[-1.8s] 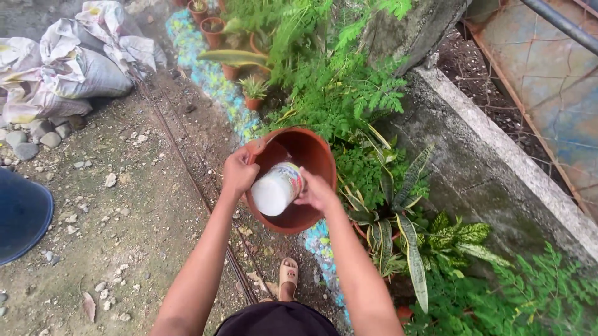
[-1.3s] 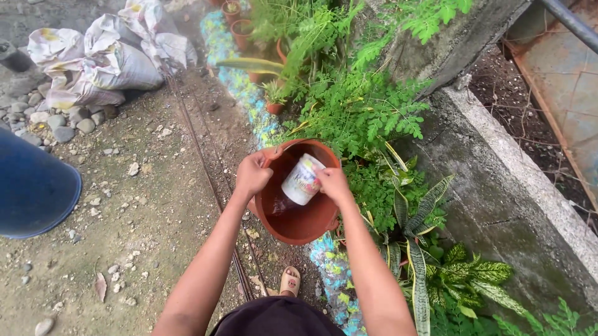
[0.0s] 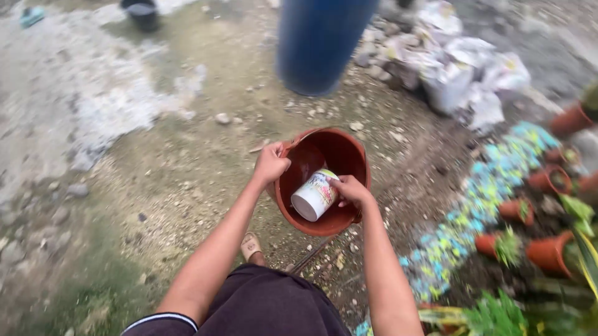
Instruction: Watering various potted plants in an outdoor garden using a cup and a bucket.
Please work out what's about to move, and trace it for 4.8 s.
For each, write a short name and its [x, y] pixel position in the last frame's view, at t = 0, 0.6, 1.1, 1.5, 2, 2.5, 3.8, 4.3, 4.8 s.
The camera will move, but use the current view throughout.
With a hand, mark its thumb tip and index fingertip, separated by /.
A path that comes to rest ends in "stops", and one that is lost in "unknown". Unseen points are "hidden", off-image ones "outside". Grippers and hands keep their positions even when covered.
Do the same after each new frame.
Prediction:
reddish-brown plastic bucket: [321, 181] [152, 44] outside outside outside outside outside outside outside
white plastic cup with printed label: [316, 194] [191, 87] [114, 10] outside outside outside outside outside outside
left hand: [285, 161]/[282, 159] [136, 76]/[130, 75] outside outside outside outside outside outside outside
right hand: [327, 178]/[327, 187] [194, 67]/[201, 79] outside/[123, 4] outside outside outside outside outside outside

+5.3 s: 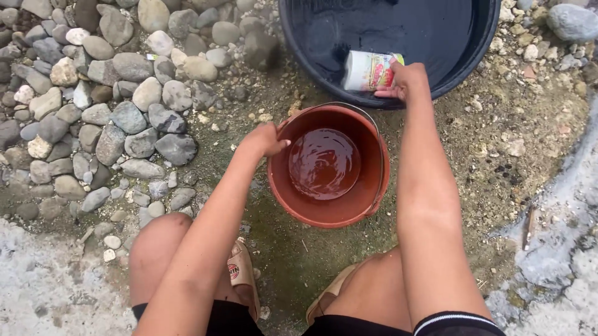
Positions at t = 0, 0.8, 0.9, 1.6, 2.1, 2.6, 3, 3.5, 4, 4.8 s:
white plastic cup with printed label: [373, 72] [351, 80] [348, 79] [371, 56] [398, 59] [376, 50] [379, 30] [422, 16] [387, 61] [364, 31]
left hand: [288, 144]/[274, 133] [334, 93]/[339, 88] [328, 95]/[335, 86] [341, 115]/[342, 94] [327, 129]/[327, 127] [330, 115]/[330, 114] [341, 118]/[339, 115] [339, 124]/[345, 118] [329, 116]/[333, 108] [352, 111]/[350, 110]
right hand: [391, 57]/[387, 73] [364, 116]/[360, 107] [354, 119]/[357, 101] [372, 74]/[394, 46] [400, 66]/[428, 44] [390, 64]/[378, 63] [394, 70]/[400, 12] [421, 56]/[455, 8] [387, 80]/[422, 55] [370, 75]/[378, 32]

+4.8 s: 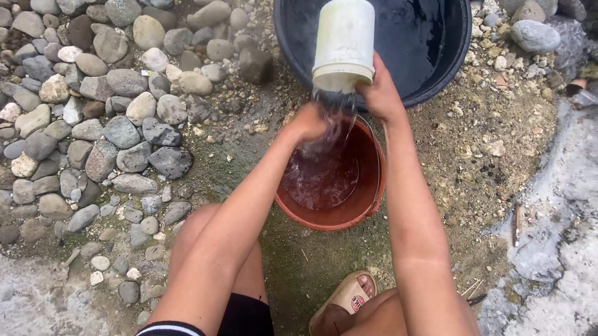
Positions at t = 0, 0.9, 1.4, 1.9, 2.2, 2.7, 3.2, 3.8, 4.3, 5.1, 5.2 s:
reddish-brown plastic bucket: [328, 171] [328, 171] [328, 171] [328, 171] [328, 171] [328, 171] [328, 171] [328, 171] [328, 171] [339, 166] [347, 164]
white plastic cup with printed label: [344, 45] [386, 62] [356, 64] [341, 39] [353, 11] [392, 61] [357, 60] [395, 58] [395, 54] [421, 178] [438, 196]
left hand: [337, 121]/[335, 120] [308, 123]/[310, 120] [311, 119]/[312, 117] [331, 122]/[330, 123] [330, 131]/[333, 134] [312, 130]/[314, 128] [317, 127]/[318, 126] [330, 161]/[328, 151] [316, 146]/[305, 115] [347, 177]/[345, 172] [369, 173]/[362, 167]
right hand: [352, 85]/[357, 45] [383, 81]/[415, 56] [371, 74]/[366, 81] [355, 80]/[353, 40] [369, 31]/[365, 11] [384, 76]/[409, 46] [374, 77]/[365, 82] [409, 100]/[439, 48] [404, 89]/[443, 47] [450, 191]/[445, 187] [471, 207]/[466, 207]

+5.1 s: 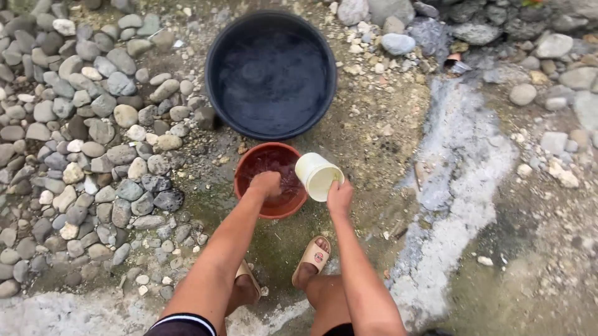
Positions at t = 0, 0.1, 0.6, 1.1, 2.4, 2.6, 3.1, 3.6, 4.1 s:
reddish-brown plastic bucket: [271, 180] [273, 179] [345, 199] [527, 174] outside outside outside outside outside
white plastic cup with printed label: [320, 176] [328, 187] [323, 218] [408, 180] outside outside outside outside outside
left hand: [275, 188]/[275, 183] [285, 183]/[283, 179] [381, 187]/[368, 187] outside/[577, 142] outside outside outside outside outside
right hand: [336, 181]/[336, 177] [345, 189]/[347, 189] [348, 200]/[363, 188] [425, 160]/[428, 158] outside outside outside outside outside

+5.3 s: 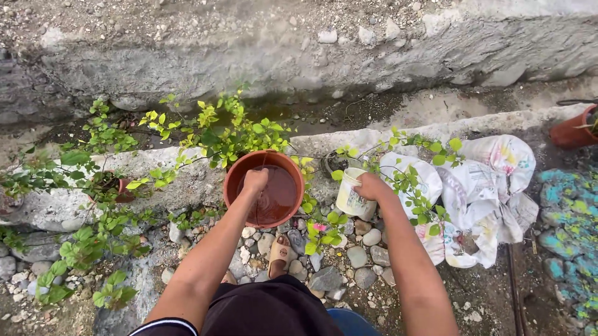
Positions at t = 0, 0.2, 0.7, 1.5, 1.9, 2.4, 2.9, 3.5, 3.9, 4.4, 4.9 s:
reddish-brown plastic bucket: [263, 189] [262, 189] [259, 189] [255, 194] [241, 200] [204, 214] [168, 222] [135, 229] [150, 229] [150, 231] [135, 231]
white plastic cup with printed label: [357, 193] [359, 193] [366, 192] [331, 179] [244, 215] [235, 202] [205, 186] [230, 186] [239, 188] [248, 185] [169, 224]
left hand: [265, 170]/[265, 181] [264, 168]/[263, 180] [259, 171]/[259, 182] [255, 176]/[254, 187] [240, 185]/[240, 197] [201, 201]/[202, 214] [171, 201]/[173, 212] [137, 208]/[138, 221] [148, 209]/[149, 222] [149, 212]/[151, 224] [137, 212]/[138, 225]
right hand: [353, 189]/[358, 184] [354, 186]/[362, 182] [357, 179]/[370, 174] [323, 162]/[337, 168] [238, 197]/[244, 202] [228, 209]/[233, 203] [205, 197]/[208, 189] [222, 187]/[230, 178] [226, 185]/[236, 175] [225, 180]/[243, 167] [170, 216]/[179, 217]

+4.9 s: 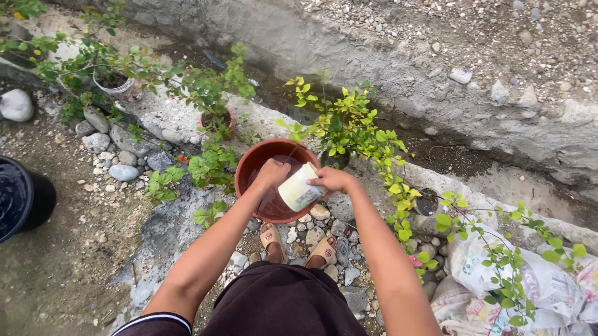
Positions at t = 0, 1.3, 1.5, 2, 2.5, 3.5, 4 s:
reddish-brown plastic bucket: [278, 180] [218, 195] [187, 200] [130, 200] [123, 172] [115, 140] [89, 142]
white plastic cup with printed label: [301, 188] [240, 161] [219, 156] [194, 139] [196, 123] [195, 113] [140, 109]
left hand: [287, 165]/[282, 176] [211, 173]/[208, 185] [180, 181]/[177, 193] [131, 175]/[127, 187] [119, 150]/[117, 161] [116, 123]/[112, 133] [103, 128]/[94, 136]
right hand: [308, 182]/[309, 185] [245, 172]/[245, 165] [221, 165]/[223, 157] [189, 136]/[198, 129] [187, 118]/[196, 113] [182, 100]/[194, 100] [136, 106]/[152, 105]

